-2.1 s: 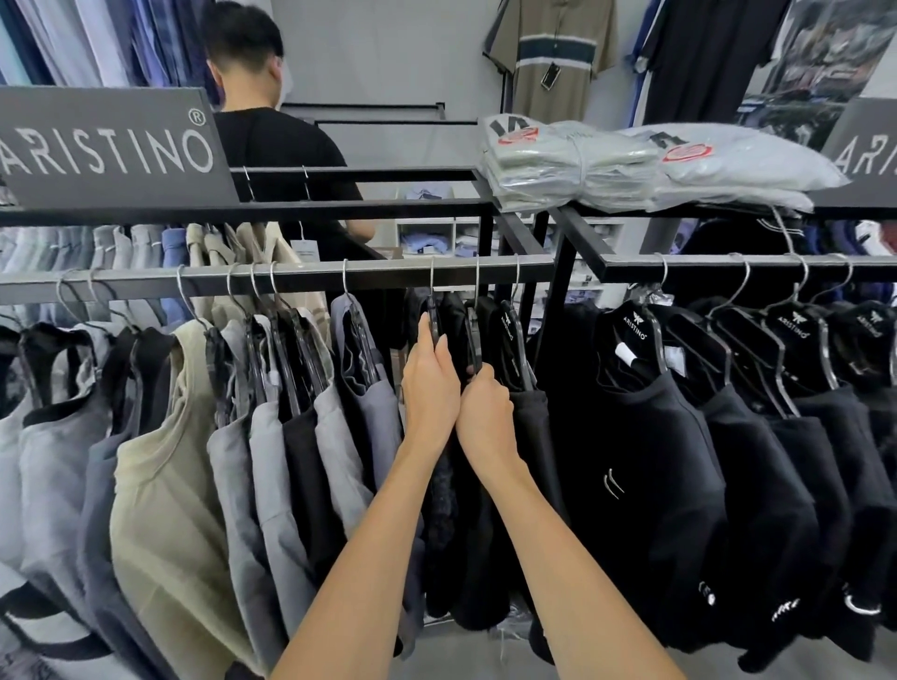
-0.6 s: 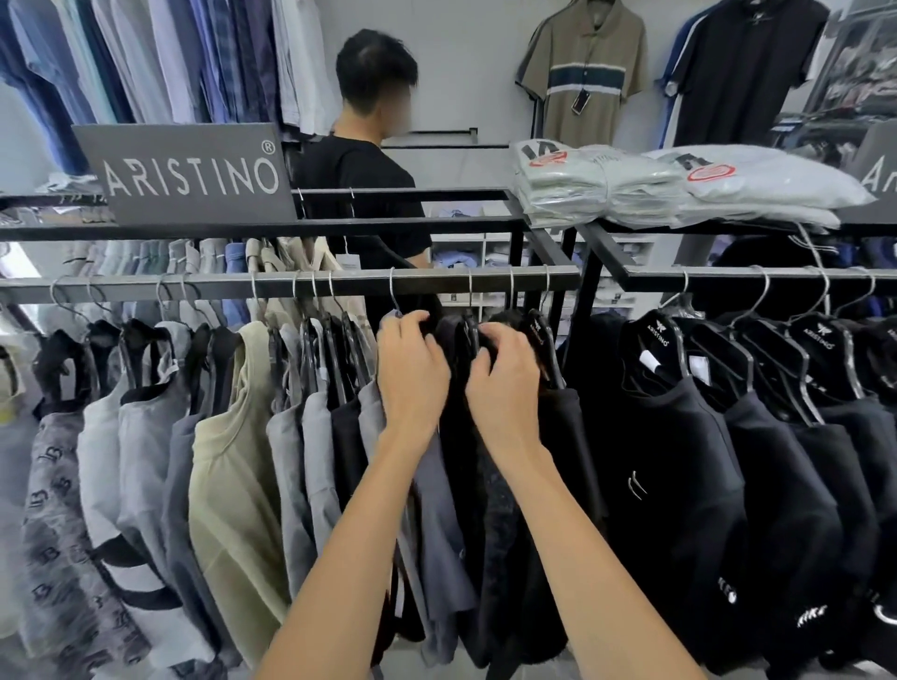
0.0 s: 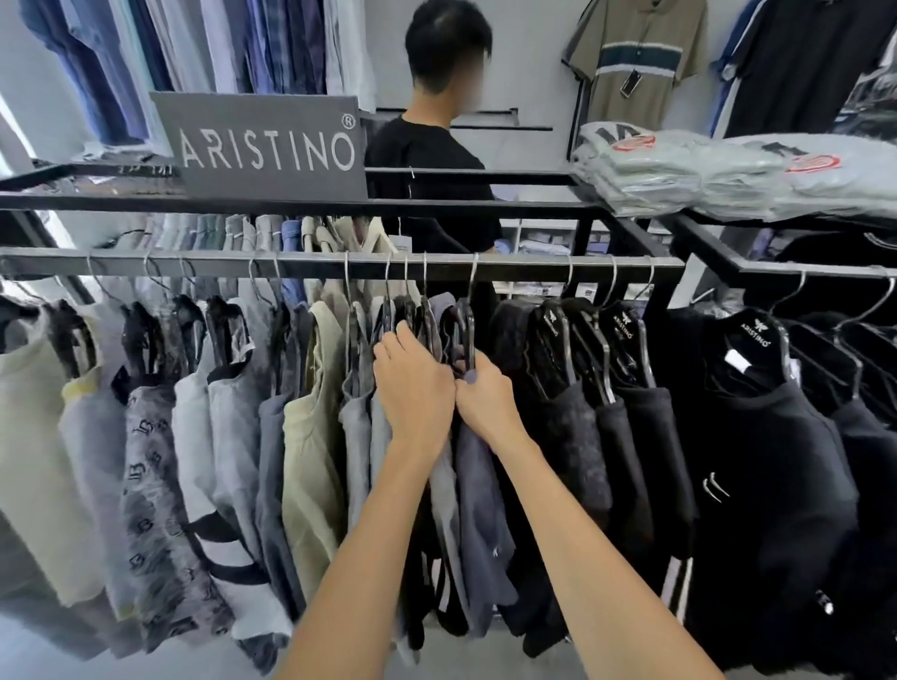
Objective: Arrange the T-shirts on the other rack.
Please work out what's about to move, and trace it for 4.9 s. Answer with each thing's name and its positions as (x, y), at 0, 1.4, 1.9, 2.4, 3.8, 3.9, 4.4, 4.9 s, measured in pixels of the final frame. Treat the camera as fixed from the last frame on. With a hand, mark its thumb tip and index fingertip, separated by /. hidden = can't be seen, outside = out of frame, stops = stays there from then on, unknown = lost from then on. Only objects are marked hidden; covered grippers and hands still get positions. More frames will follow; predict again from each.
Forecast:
black alp T-shirt with striped sleeves: (428, 561) (343, 542) (425, 588) (704, 658) (526, 542) (507, 526) (500, 514) (500, 499)
purple-blue T-shirt: (481, 505) (421, 418) stops
mottled gray printed T-shirt: (446, 512) (396, 439) stops
light gray T-shirt: (380, 435) (364, 459) stops
dark mottled T-shirt: (575, 449) (575, 449) (575, 449) (575, 449) (575, 449) (575, 449) (575, 449) (579, 518)
left hand: (431, 367)/(402, 329) (349, 330)/(338, 333) (412, 335)/(368, 277) (682, 323)/(618, 285) (562, 295)/(553, 314) (538, 309)/(536, 314) (502, 333)/(483, 304) (512, 337)/(498, 312)
right hand: (457, 379)/(455, 358) (332, 365)/(339, 356) (396, 418)/(390, 385) (701, 443)/(669, 419) (536, 367)/(528, 357) (517, 373)/(513, 363) (498, 385)/(490, 373) (550, 351)/(572, 315)

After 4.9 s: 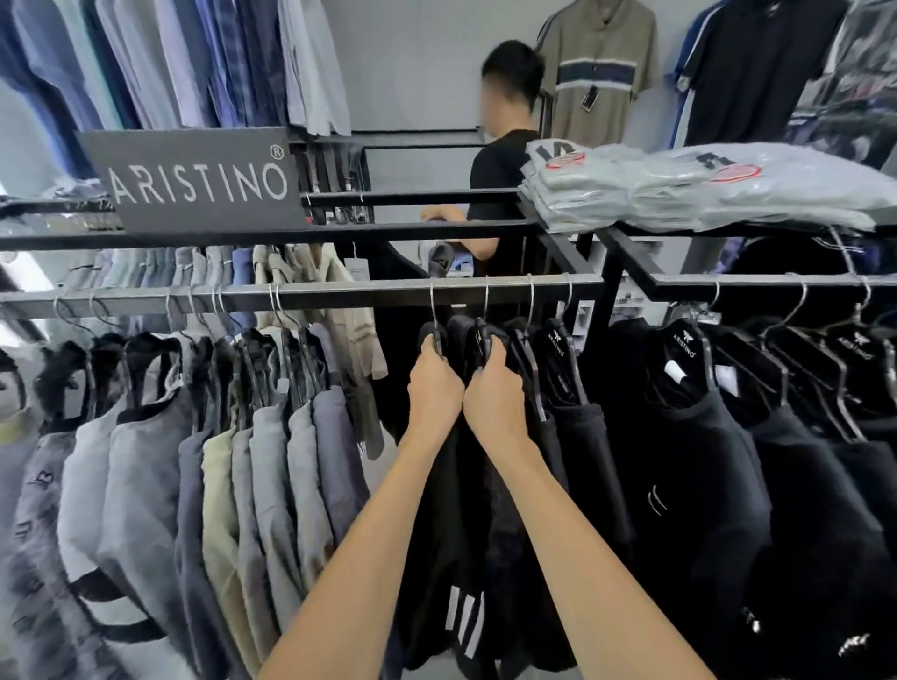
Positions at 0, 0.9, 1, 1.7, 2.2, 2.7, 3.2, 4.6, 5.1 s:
black alp T-shirt with striped sleeves: (442, 526) (455, 533) (453, 530) (464, 527) (460, 524) (445, 504) stops
purple-blue T-shirt: (339, 456) (339, 456) (339, 456) (339, 456) (339, 456) (355, 543) (232, 550) (351, 555) (392, 568)
mottled gray printed T-shirt: (308, 484) (308, 484) (308, 484) (308, 484) (308, 484) (308, 571) (184, 560) (291, 574) (337, 578)
light gray T-shirt: (275, 505) (275, 505) (275, 505) (275, 505) (275, 505) (268, 591) (137, 594) (176, 498) (176, 498)
medium gray T-shirt: (248, 519) (248, 519) (248, 519) (248, 519) (248, 519) (224, 605) hidden (54, 594) (54, 594)
dark mottled T-shirt: (498, 547) (497, 532) (497, 528) (503, 524) (542, 462) (509, 484) stops
left hand: (443, 360)/(431, 334) (440, 363)/(423, 334) (441, 361)/(424, 333) (443, 360)/(430, 335) (454, 358)/(414, 343) (278, 378)/(259, 366) (202, 394)/(195, 368) (317, 395)/(313, 392) (350, 405)/(346, 396)
right hand: (477, 373)/(500, 335) (483, 377)/(495, 351) (484, 377)/(494, 352) (482, 373)/(494, 350) (483, 361)/(508, 328) (290, 399)/(311, 382) (217, 409)/(237, 404) (355, 383)/(352, 379) (382, 407)/(393, 388)

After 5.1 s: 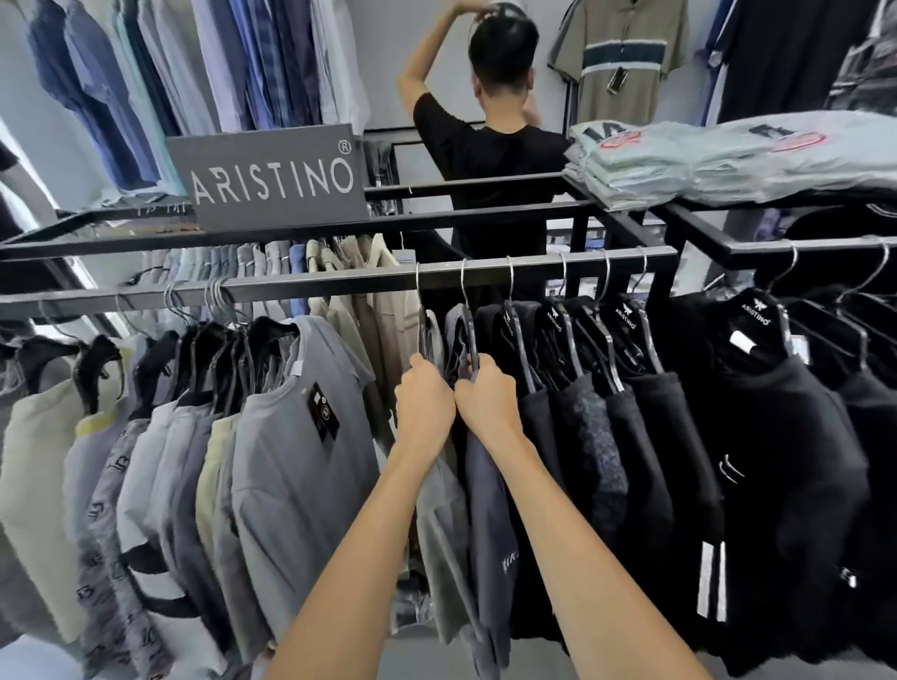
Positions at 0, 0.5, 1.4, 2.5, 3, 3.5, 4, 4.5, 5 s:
blue-gray Adidas T-shirt: (186, 505) (186, 505) hidden (123, 557) (126, 564) (147, 556) (282, 605) (443, 636) (519, 633)
purple-blue T-shirt: (491, 526) (485, 512) (492, 477) stops
mottled gray printed T-shirt: (444, 533) (438, 526) (327, 496) stops
light gray T-shirt: (301, 470) (301, 470) (243, 541) (312, 455) stops
medium gray T-shirt: (231, 540) (231, 540) (159, 545) (155, 590) stops
left hand: (434, 380)/(427, 372) (431, 383)/(427, 375) (235, 391)/(244, 371) (209, 370)/(217, 363) (214, 383)/(221, 389) (206, 338)/(230, 362) (390, 292)/(406, 298) (635, 227)/(651, 234) (717, 179)/(730, 194)
right hand: (464, 381)/(469, 364) (471, 398)/(473, 372) (243, 389)/(261, 367) (203, 406)/(218, 389) (216, 412)/(224, 410) (230, 391)/(245, 382) (453, 328)/(453, 330) (734, 250)/(739, 319) (854, 196)/(862, 245)

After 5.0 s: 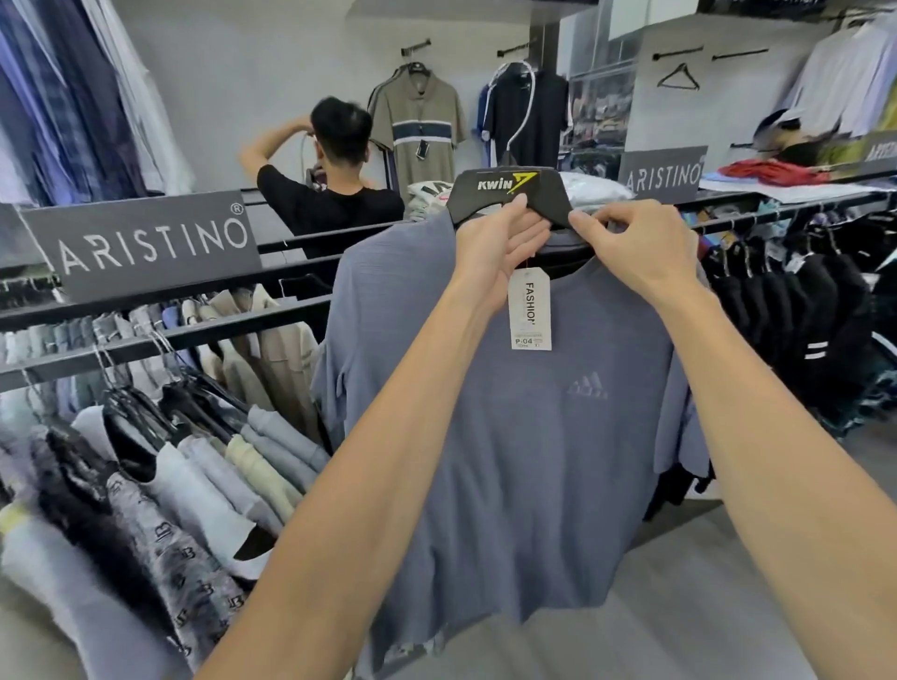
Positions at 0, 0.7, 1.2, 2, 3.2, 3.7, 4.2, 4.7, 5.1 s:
blue-gray Adidas T-shirt: (512, 421) (402, 478) (353, 506) (371, 505) (351, 467) stops
beige alp T-shirt: (266, 477) (266, 477) (266, 477) (266, 477) (266, 477) (266, 477) (266, 477) (266, 477) (211, 550)
light gray T-shirt: (287, 437) (287, 437) (287, 437) (287, 437) (277, 535) (285, 539) (333, 534) (320, 534) (295, 478)
medium gray T-shirt: (196, 595) (196, 595) (196, 595) (196, 595) (224, 568) (238, 563) (292, 550) (286, 558) (262, 549)
left hand: (531, 208)/(536, 215) (349, 312)/(354, 323) (325, 349)/(328, 372) (322, 358)/(330, 381) (188, 439)/(183, 425) (211, 438)/(213, 439) (251, 425)/(255, 428) (242, 427)/(245, 430) (170, 427)/(168, 407)
right hand: (579, 211)/(588, 232) (367, 335)/(385, 340) (329, 393)/(343, 398) (331, 409)/(336, 409) (224, 443)/(240, 427) (253, 431)/(261, 416) (297, 420)/(305, 403) (290, 427)/(299, 409) (234, 403)/(225, 376)

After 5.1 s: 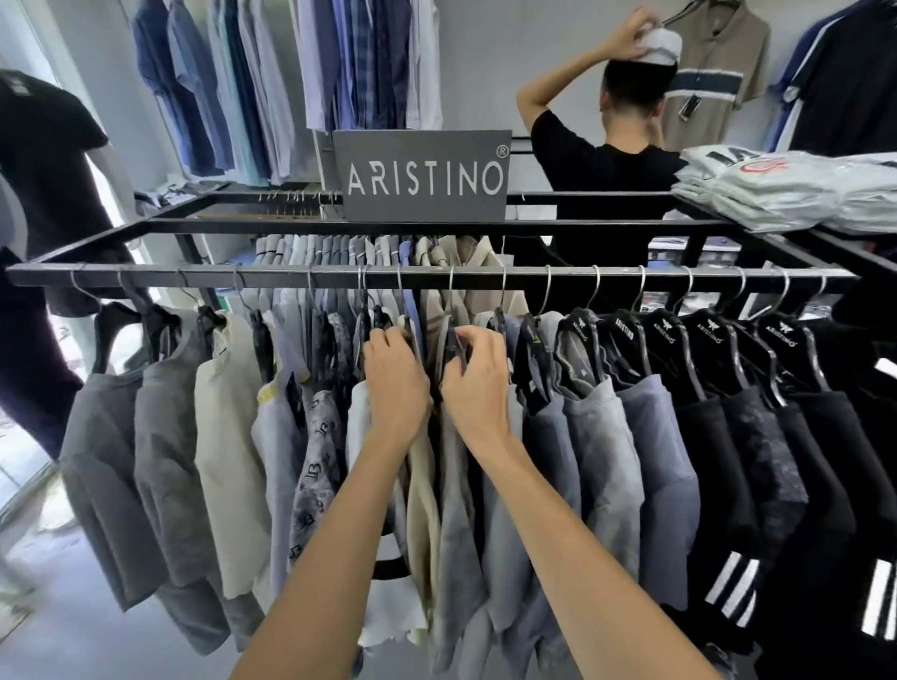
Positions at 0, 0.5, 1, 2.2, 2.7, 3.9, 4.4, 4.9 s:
beige alp T-shirt: (422, 512) (428, 512) (358, 512) (387, 524) (409, 529) (413, 551) (388, 604) outside
medium gray T-shirt: (458, 526) (429, 485) stops
gray T-shirt with black collar: (389, 443) (395, 457) (307, 459) (339, 503) (353, 528) (357, 533) (266, 416) (266, 416)
white T-shirt with black bands: (390, 547) (387, 534) (302, 534) (302, 444) stops
left hand: (400, 362)/(403, 342) (387, 361)/(376, 366) (318, 361)/(310, 374) (334, 363)/(326, 366) (370, 369)/(364, 376) (412, 382)/(396, 374) (410, 410)/(408, 355) (490, 437)/(477, 419)
right hand: (463, 361)/(461, 330) (401, 371)/(411, 372) (330, 369)/(331, 376) (372, 376)/(379, 361) (407, 387)/(414, 371) (424, 384)/(429, 376) (430, 429)/(437, 423) (615, 506)/(565, 495)

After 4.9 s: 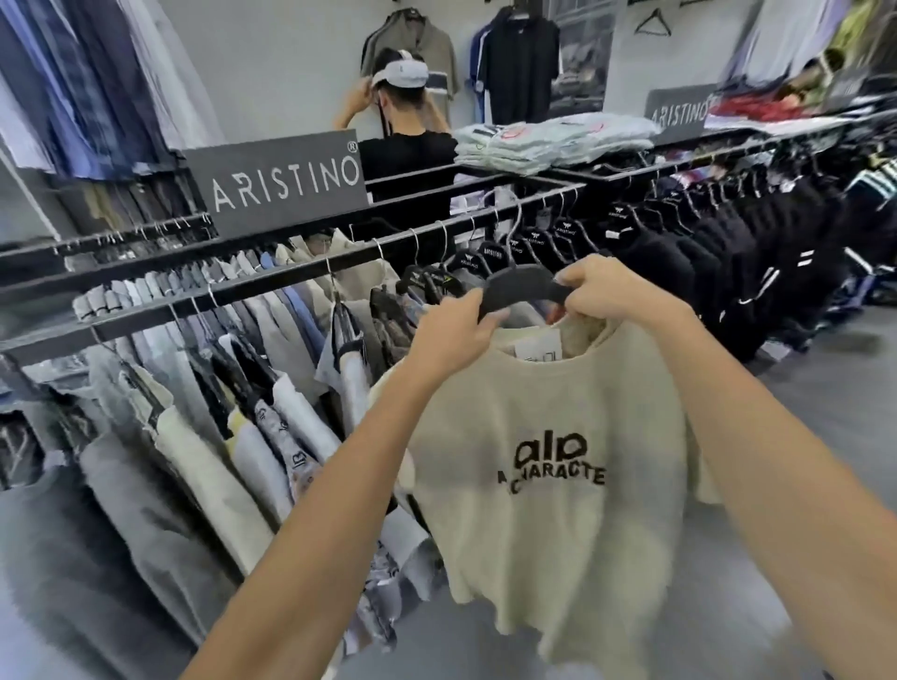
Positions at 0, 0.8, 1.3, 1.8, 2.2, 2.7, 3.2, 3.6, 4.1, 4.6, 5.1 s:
beige alp T-shirt: (554, 477) (356, 551) (307, 570) (299, 579) (166, 587) (139, 579) (164, 509) stops
white T-shirt with black bands: (308, 421) (308, 421) (308, 421) (308, 421) (308, 421) (308, 421) (308, 421) (351, 482) (377, 469) (378, 466) (339, 492)
gray monogram-patterned T-shirt: (287, 449) (287, 449) (287, 449) (287, 449) (287, 449) (287, 449) (287, 449) (320, 510) (349, 496) (348, 495) (307, 526)
pale gray T-shirt with yellow collar: (259, 463) (259, 463) (259, 463) (259, 463) (259, 463) (259, 463) (269, 491) (294, 509) (309, 502) (309, 500) (263, 526)
left hand: (503, 307)/(479, 311) (291, 394)/(276, 411) (167, 421)/(173, 426) (149, 458)/(134, 468) (103, 427)/(127, 437) (115, 399)/(126, 419) (152, 384)/(144, 381) (249, 384)/(235, 389) (281, 373)/(265, 371) (283, 366)/(265, 370) (230, 390)/(229, 390)
right hand: (579, 306)/(557, 313) (388, 392)/(377, 389) (276, 424)/(290, 415) (247, 446)/(264, 436) (124, 417)/(125, 421) (118, 439)/(119, 443) (262, 351)/(270, 340) (255, 386)/(253, 385) (285, 374)/(282, 379) (288, 369)/(285, 376) (241, 388)/(242, 393)

